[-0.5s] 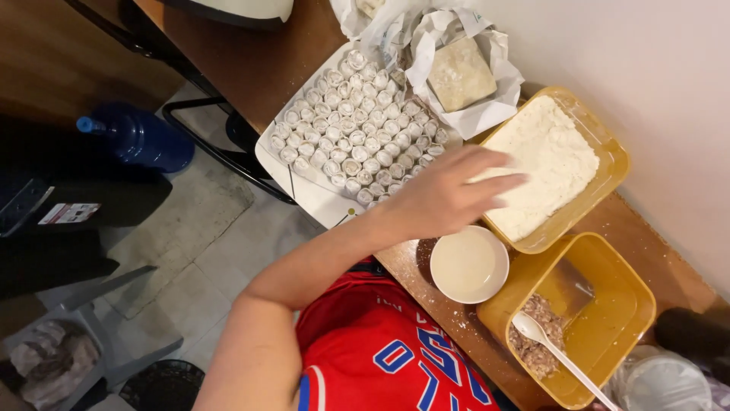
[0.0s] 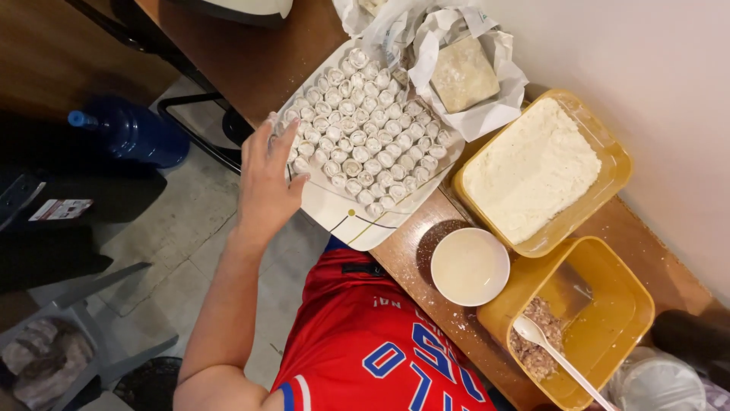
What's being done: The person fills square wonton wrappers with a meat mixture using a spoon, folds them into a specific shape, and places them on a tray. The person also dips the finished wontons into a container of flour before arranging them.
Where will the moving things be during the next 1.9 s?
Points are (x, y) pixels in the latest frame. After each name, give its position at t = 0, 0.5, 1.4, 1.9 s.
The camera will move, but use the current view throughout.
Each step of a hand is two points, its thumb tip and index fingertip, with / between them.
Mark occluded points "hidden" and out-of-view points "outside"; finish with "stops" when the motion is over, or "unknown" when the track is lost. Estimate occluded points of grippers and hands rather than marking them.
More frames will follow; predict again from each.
left hand: (303, 177)/(294, 123) (423, 103)/(437, 81) (471, 88)/(468, 91) outside

